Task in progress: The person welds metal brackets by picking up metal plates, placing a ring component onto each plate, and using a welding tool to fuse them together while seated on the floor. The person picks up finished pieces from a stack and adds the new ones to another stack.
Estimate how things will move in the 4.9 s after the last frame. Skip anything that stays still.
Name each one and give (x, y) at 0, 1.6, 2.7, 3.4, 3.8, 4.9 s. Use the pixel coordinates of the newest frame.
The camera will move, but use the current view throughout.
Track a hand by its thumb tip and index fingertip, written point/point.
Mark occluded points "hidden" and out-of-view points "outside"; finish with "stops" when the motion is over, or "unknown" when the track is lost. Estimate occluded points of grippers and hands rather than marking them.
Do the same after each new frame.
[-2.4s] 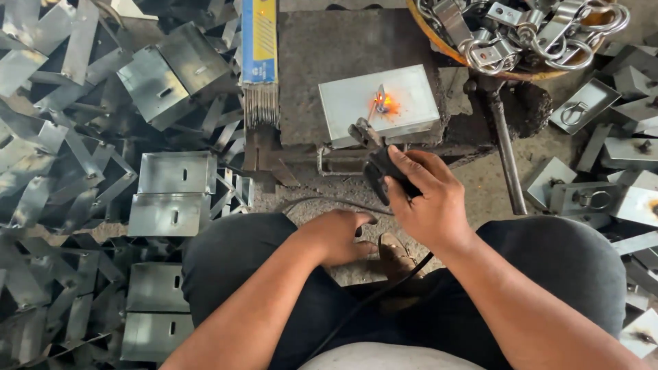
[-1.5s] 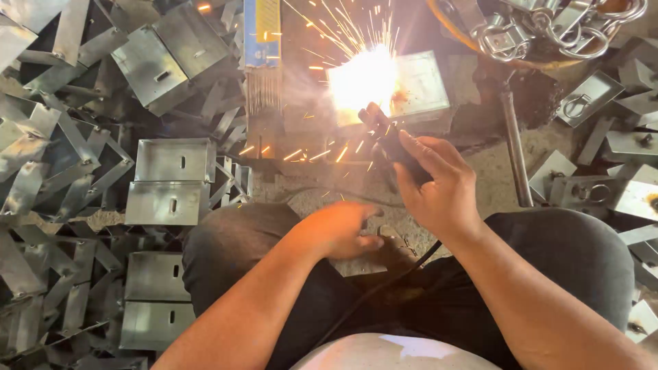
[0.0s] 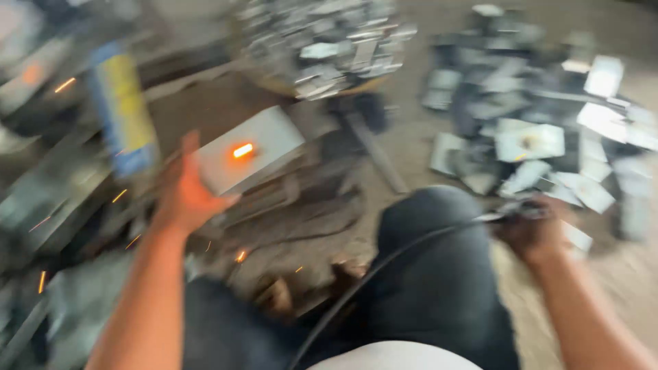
slotted sheet-metal tray: hidden hidden (53, 301) (333, 201) (324, 195) (332, 197)
left hand: (240, 195)/(197, 132) (20, 365)/outside outside (314, 206)/(310, 199) (425, 110)/(413, 90) (368, 126)/(361, 140)

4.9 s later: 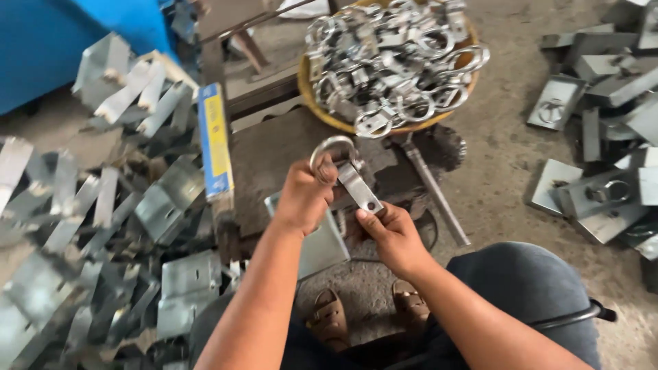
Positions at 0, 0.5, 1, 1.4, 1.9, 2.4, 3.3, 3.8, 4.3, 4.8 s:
metal-handled hammer: (430, 187) (430, 187) (406, 159) (410, 164) (376, 219) (302, 340) (414, 172) (402, 198) stops
slotted sheet-metal tray: (311, 238) (311, 238) (311, 238) (311, 238) (311, 238) (304, 223) (290, 189) (283, 180) stops
steel ring with folded tab: (345, 173) (299, 207) (299, 195) (300, 191) (308, 191) (307, 197) (292, 183) (286, 169) (281, 171) (279, 166)
left hand: (333, 162)/(333, 175) (285, 185)/(289, 186) (287, 177)/(287, 174) (290, 174)/(288, 174) (297, 174)/(297, 172) (295, 181)/(287, 168) (294, 201)/(285, 187) (287, 169)/(284, 166) (280, 171)/(274, 163) (275, 168)/(273, 162)
right hand: (362, 212)/(354, 214) (376, 209)/(382, 191) (418, 197)/(435, 179) (433, 232)/(449, 234) (387, 264)/(398, 249) (384, 298)/(390, 262) (446, 199)/(448, 171) (606, 237)/(628, 255) unknown

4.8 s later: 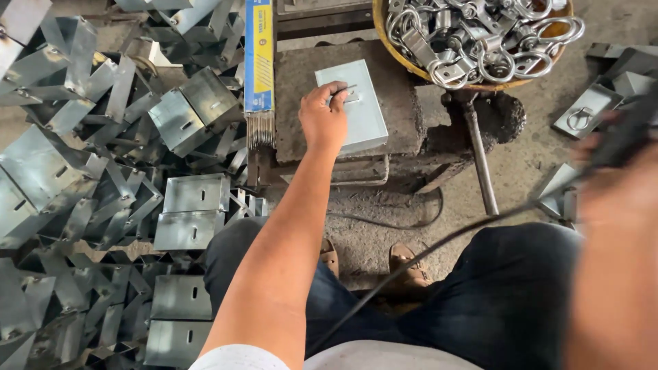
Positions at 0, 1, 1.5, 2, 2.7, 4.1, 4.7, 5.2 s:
black welding electrode holder: (623, 136) (453, 142) (462, 153) (425, 142) (414, 143) (427, 131) (434, 127) (455, 130)
left hand: (343, 94)/(343, 87) (343, 93)/(345, 88) (343, 93)/(345, 88) (342, 94)/(343, 87) (343, 92)/(344, 86) (338, 91)/(342, 84) (333, 100)/(318, 86) (387, 150)/(332, 123)
right hand: (654, 112)/(617, 120) (430, 180)/(478, 139) (441, 189)/(484, 147) (405, 170)/(438, 138) (398, 169)/(423, 138) (411, 157)/(437, 128) (418, 158)/(449, 124) (439, 156)/(462, 126)

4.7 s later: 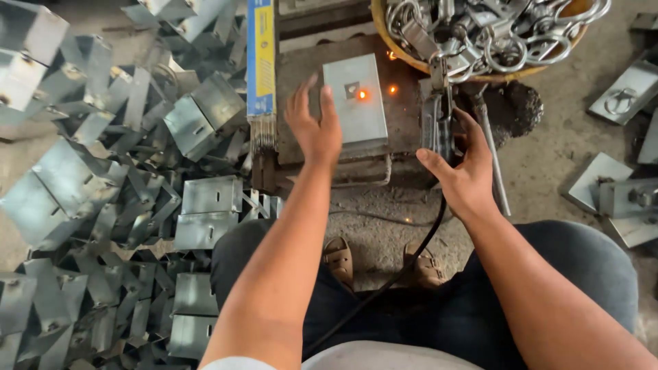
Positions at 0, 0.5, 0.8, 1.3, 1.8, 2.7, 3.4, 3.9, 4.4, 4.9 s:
black welding electrode holder: (437, 115) (461, 117) (496, 109) (499, 109) (492, 107) (428, 143) (426, 139) (427, 140) (435, 138) (378, 178)
slotted sheet-metal tray: (355, 101) (357, 102) (354, 103) (358, 103) (360, 92) (367, 112) stops
steel ring with folded tab: (353, 90) (354, 91) (353, 91) (359, 86) (362, 95) (367, 110) stops
left hand: (331, 94)/(316, 80) (391, 142)/(332, 118) (386, 145)/(327, 116) (340, 144)/(348, 128) (326, 133)/(322, 111) (383, 216)/(378, 188) (386, 213)/(380, 188) (386, 216)/(381, 194) (394, 222)/(392, 199) (399, 247)/(402, 221)
right hand: (420, 150)/(455, 110) (443, 147)/(470, 111) (481, 135)/(505, 106) (490, 132)/(505, 104) (485, 133)/(500, 105) (422, 173)/(440, 135) (423, 170)/(440, 134) (424, 172)/(438, 137) (446, 155)/(444, 131) (395, 207)/(396, 169)

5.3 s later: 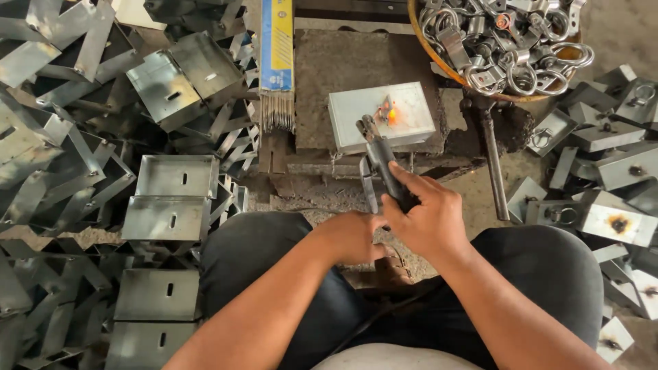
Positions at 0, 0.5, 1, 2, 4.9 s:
black welding electrode holder: (382, 168) (385, 168) (385, 163) (568, 177) hidden
left hand: (383, 254)/(391, 223) (395, 248)/(400, 224) (396, 252)/(403, 224) (372, 164)/(356, 135) outside/(1, 346)
right hand: (386, 197)/(393, 163) (388, 191)/(394, 154) (392, 189)/(398, 153) (577, 189)/(568, 172) (522, 162)/(512, 170)

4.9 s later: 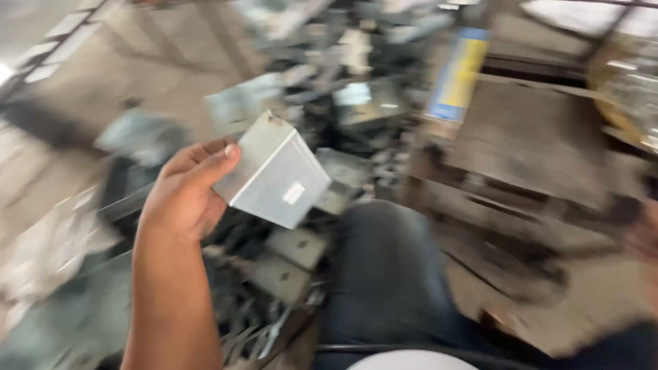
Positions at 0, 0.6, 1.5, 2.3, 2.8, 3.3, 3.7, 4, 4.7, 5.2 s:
metal-handled hammer: (633, 248) (633, 248) (633, 248) (629, 237) (626, 232) (595, 237) (567, 241) outside (621, 240) (619, 250)
slotted sheet-metal tray: (273, 173) (525, 214) (516, 201) (516, 201) (516, 201) (516, 201) (516, 201) (517, 200) (491, 145) (498, 165)
steel ring with folded tab: hidden hidden outside (511, 176) (520, 180) (520, 178) (513, 173) (512, 182) (493, 138) (499, 156)
left hand: (235, 147)/(251, 151) (517, 216)/(511, 184) outside/(656, 180) (525, 156)/(514, 158) (527, 164)/(523, 156) (527, 158)/(524, 158) (521, 158)/(521, 153) (512, 161)/(514, 144) (483, 187)/(484, 180) (503, 154)/(501, 149)
right hand: (636, 195)/(625, 206) (537, 250)/(550, 235) (623, 255)/(622, 242) (618, 259)/(641, 250) (604, 272)/(631, 263) outside (559, 296)/(570, 295) outside (630, 290)/(644, 270) (611, 285)/(639, 274)

